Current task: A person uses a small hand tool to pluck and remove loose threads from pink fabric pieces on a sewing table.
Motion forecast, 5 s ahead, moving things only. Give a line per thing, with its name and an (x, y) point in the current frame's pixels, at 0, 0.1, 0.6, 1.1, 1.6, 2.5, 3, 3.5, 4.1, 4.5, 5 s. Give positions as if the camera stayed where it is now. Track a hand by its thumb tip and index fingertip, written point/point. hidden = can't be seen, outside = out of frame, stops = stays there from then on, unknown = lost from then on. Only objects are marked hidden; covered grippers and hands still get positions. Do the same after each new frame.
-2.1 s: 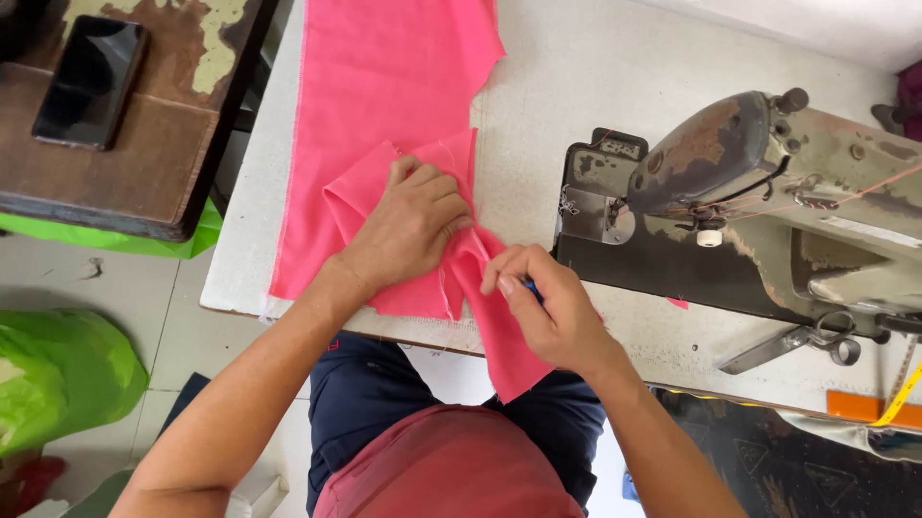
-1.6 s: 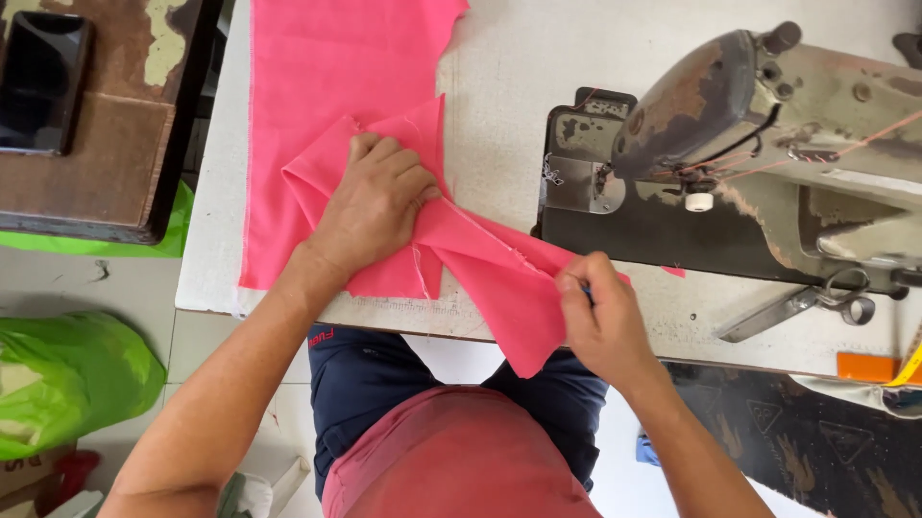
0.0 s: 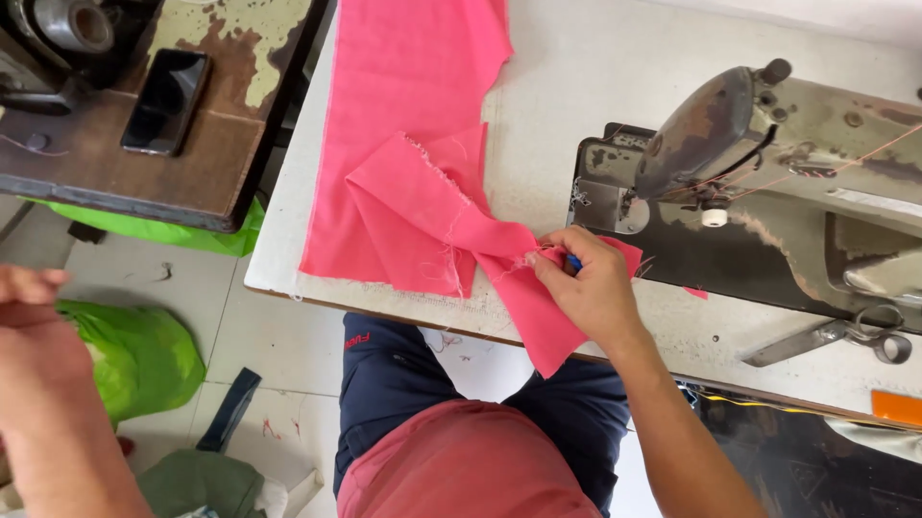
smaller pink fabric piece: (468, 230) (464, 231) (522, 257) (520, 240) (507, 239) (582, 287) (540, 270) (549, 278) (627, 271) (517, 235) (525, 219)
blue-handled seam ripper: (572, 262) (570, 262) (629, 284) (624, 283) (624, 287) (775, 350) (765, 324) (777, 329) outside (693, 339) (552, 271)
left hand: (43, 296)/(63, 296) (125, 301)/(165, 290) (522, 246)/(526, 258) (549, 254)/(548, 264) (451, 216)/(457, 228) (503, 245)/(493, 241) (130, 196)/(157, 177) (433, 292)/(422, 229) (435, 79)/(427, 69) (394, 227)/(409, 215) (484, 262)/(486, 260)
right hand: (535, 259)/(539, 257) (528, 261)/(531, 255) (592, 276)/(588, 263) (592, 267)/(586, 266) (586, 274)/(586, 280) (718, 317)/(727, 329) (734, 297)/(732, 298) (749, 302)/(745, 299) (919, 333)/(920, 345) (654, 306)/(647, 298) (520, 257)/(515, 257)

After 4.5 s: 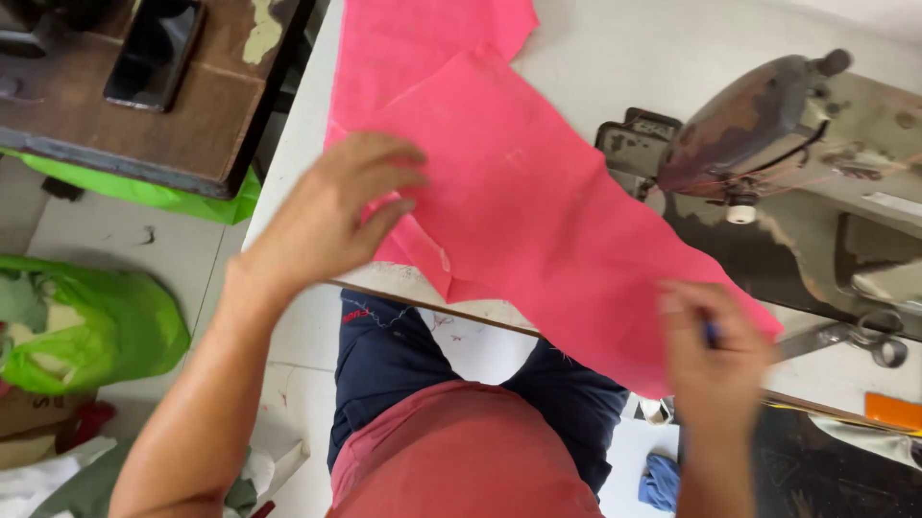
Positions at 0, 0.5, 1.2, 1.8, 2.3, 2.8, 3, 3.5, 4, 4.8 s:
smaller pink fabric piece: (540, 216) (545, 200) (559, 209) (561, 195) (572, 212) (572, 222) (586, 218) (587, 229) stops
blue-handled seam ripper: (710, 332) (567, 256) (574, 271) (585, 257) (596, 297) (661, 340) (694, 361) (592, 291) (578, 288) (558, 284)
left hand: (410, 200)/(427, 188) (498, 243)/(499, 240) (523, 250)/(528, 256) (533, 249)/(514, 261) (539, 273)/(522, 287) (542, 266)/(523, 278) (554, 263)/(548, 271) (546, 253)/(546, 257) (543, 238)/(543, 245) (526, 238)/(528, 246)
right hand: (672, 297)/(665, 289) (535, 239)/(529, 239) (522, 270)/(521, 238) (562, 259)/(562, 265) (574, 301)/(579, 308) (666, 330)/(649, 342) (641, 332)/(657, 304) (550, 271)/(541, 283) (552, 273)/(525, 255) (538, 267)/(538, 253)

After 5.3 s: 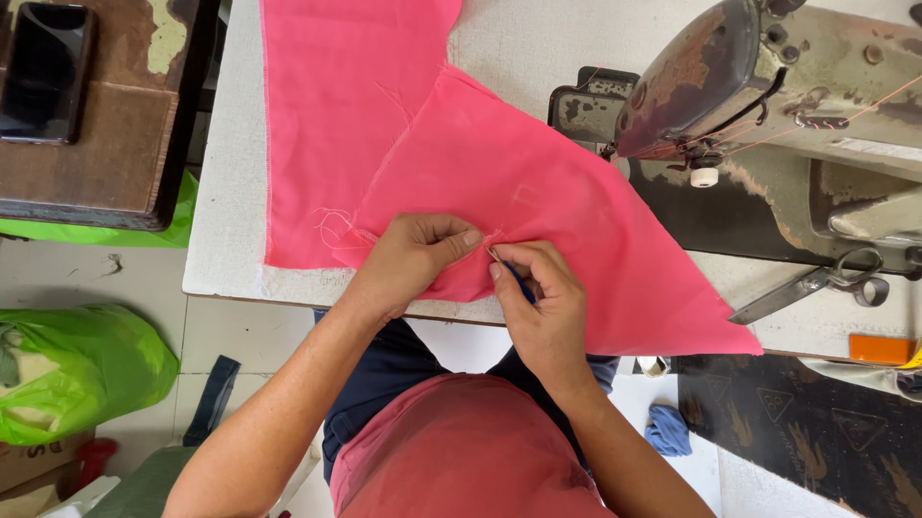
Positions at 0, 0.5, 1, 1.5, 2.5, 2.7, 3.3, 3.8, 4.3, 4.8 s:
blue-handled seam ripper: (519, 281) (520, 280) (596, 234) (533, 333) (522, 296) (522, 294) (520, 288) (523, 288) stops
left hand: (479, 231)/(484, 240) (483, 236)/(490, 244) (464, 251)/(474, 258) (474, 245)/(476, 260) (480, 238)/(492, 247) (469, 237)/(480, 245) (476, 235)/(487, 239) (477, 235)/(488, 243) (471, 245)/(480, 251) (475, 255)/(493, 257)
right hand: (495, 264)/(492, 249) (493, 260)/(497, 248) (578, 222)/(575, 225) (517, 305)/(504, 292) (492, 261)/(483, 251) (508, 253)/(497, 245) (490, 257)/(482, 249) (491, 255)/(482, 250) (507, 251)/(498, 249) (486, 265)/(496, 263)

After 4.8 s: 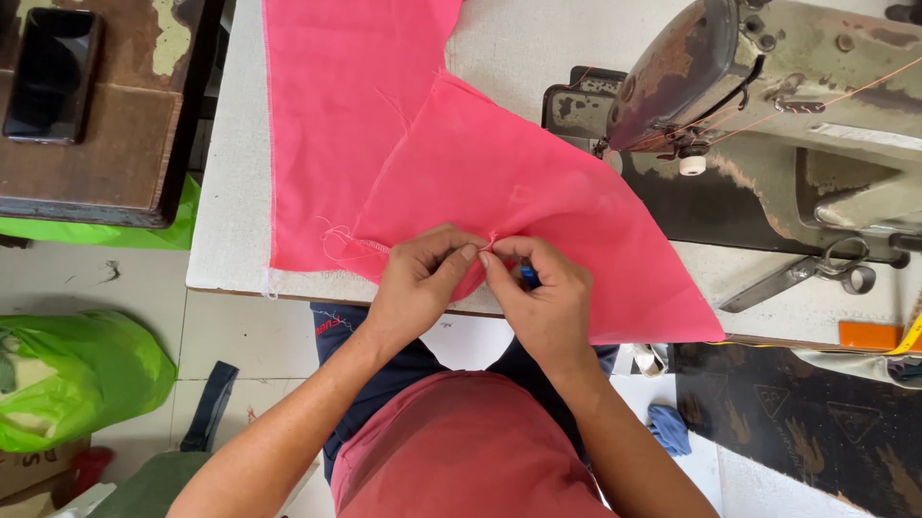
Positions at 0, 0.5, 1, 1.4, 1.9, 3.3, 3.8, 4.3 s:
smaller pink fabric piece: (526, 210) (522, 206) (526, 212) (530, 216) (533, 218) (534, 227) (533, 224) (535, 219)
blue-handled seam ripper: (527, 273) (528, 278) (533, 289) (538, 298) (543, 308) (546, 283) (552, 274) (559, 264)
left hand: (473, 244)/(491, 246) (477, 247)/(491, 252) (485, 269)/(497, 265) (493, 282)/(499, 276) (483, 277)/(490, 282) (464, 229)/(463, 222) (476, 225)/(478, 225) (497, 238)/(498, 238)
right hand: (485, 253)/(494, 251) (501, 252)/(502, 263) (517, 255)/(496, 264) (513, 282)/(494, 281) (514, 288)/(497, 298) (522, 240)/(515, 256) (535, 242)/(517, 239) (520, 243)/(504, 258)

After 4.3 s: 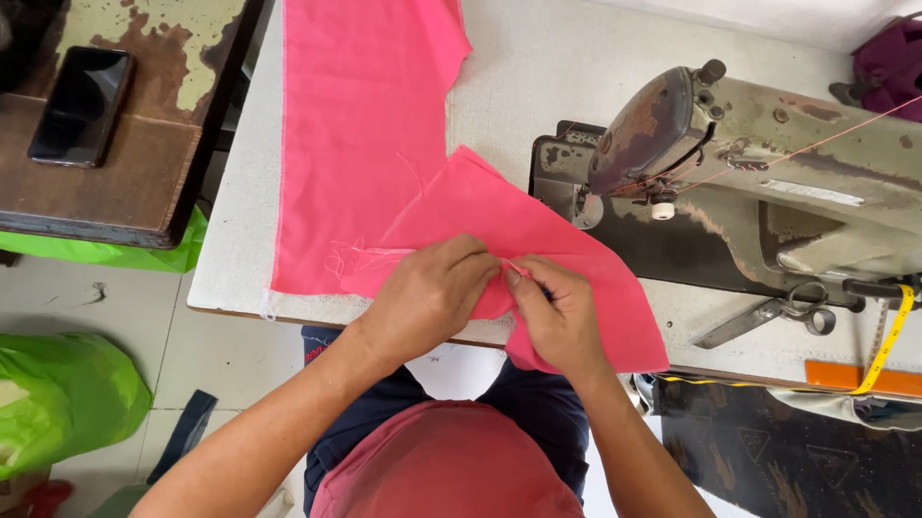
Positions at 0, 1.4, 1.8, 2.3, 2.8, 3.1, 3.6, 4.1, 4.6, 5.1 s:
smaller pink fabric piece: (526, 252) (515, 276) (516, 266) (513, 275) (504, 287) (513, 291) (521, 303) (519, 297) (529, 314) (520, 311)
blue-handled seam ripper: (547, 294) (553, 277) (526, 308) (525, 297) (565, 278) hidden hidden hidden (602, 269) (568, 306)
left hand: (491, 268)/(492, 268) (475, 241)/(476, 237) (481, 273)/(492, 265) (473, 259)/(477, 258) (451, 217)/(460, 215) (462, 236)/(472, 241) (499, 258)/(510, 261) (432, 196)/(440, 198) (522, 247)/(516, 251) (515, 268)/(522, 260)
right hand: (512, 273)/(496, 287) (510, 251)/(512, 253) (518, 278)/(513, 297) (503, 266)/(514, 292) (517, 269)/(515, 258) (520, 269)/(514, 259) (519, 263)/(506, 258) (536, 269)/(523, 265) (549, 267)/(552, 232) (534, 267)/(527, 258)

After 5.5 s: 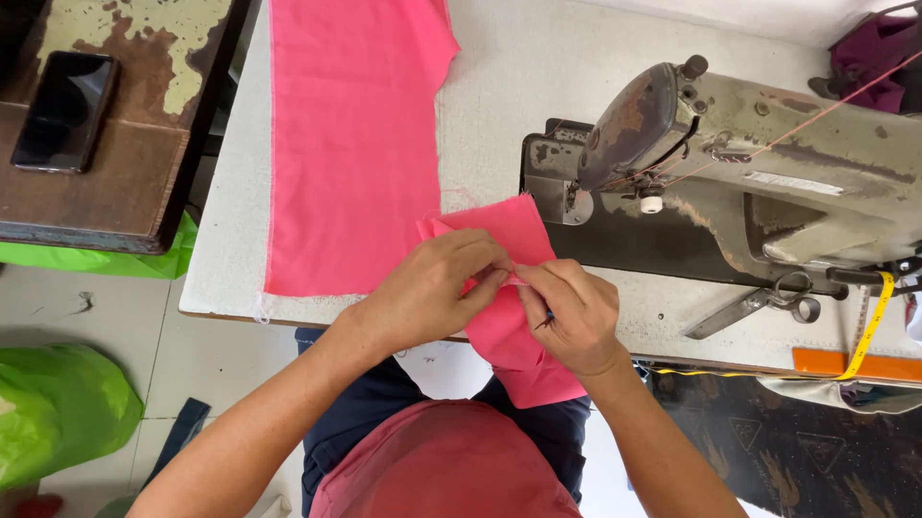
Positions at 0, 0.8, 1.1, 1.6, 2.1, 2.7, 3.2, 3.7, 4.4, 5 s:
smaller pink fabric piece: (511, 305) (509, 302) (511, 301) (515, 298) (522, 311) (525, 311) (524, 310) (525, 306) (495, 316) (493, 309)
blue-handled seam ripper: (547, 317) (553, 316) (556, 319) (585, 307) (587, 277) hidden hidden hidden hidden (529, 273)
left hand: (503, 273)/(508, 268) (502, 275)/(510, 272) (484, 263)/(488, 259) (431, 208)/(437, 195) (480, 238)/(471, 276) (495, 255)/(504, 256) (484, 244)/(494, 250) (384, 169)/(381, 171) (490, 229)/(499, 224) (495, 238)/(503, 234)
right hand: (524, 269)/(517, 270) (528, 272)/(522, 274) (533, 271)/(526, 276) (539, 272)/(542, 274) (533, 260)/(524, 257) (524, 261)/(513, 252) (524, 265)/(509, 258) (532, 269)/(520, 265) (539, 260)/(516, 224) (508, 262)/(508, 247)

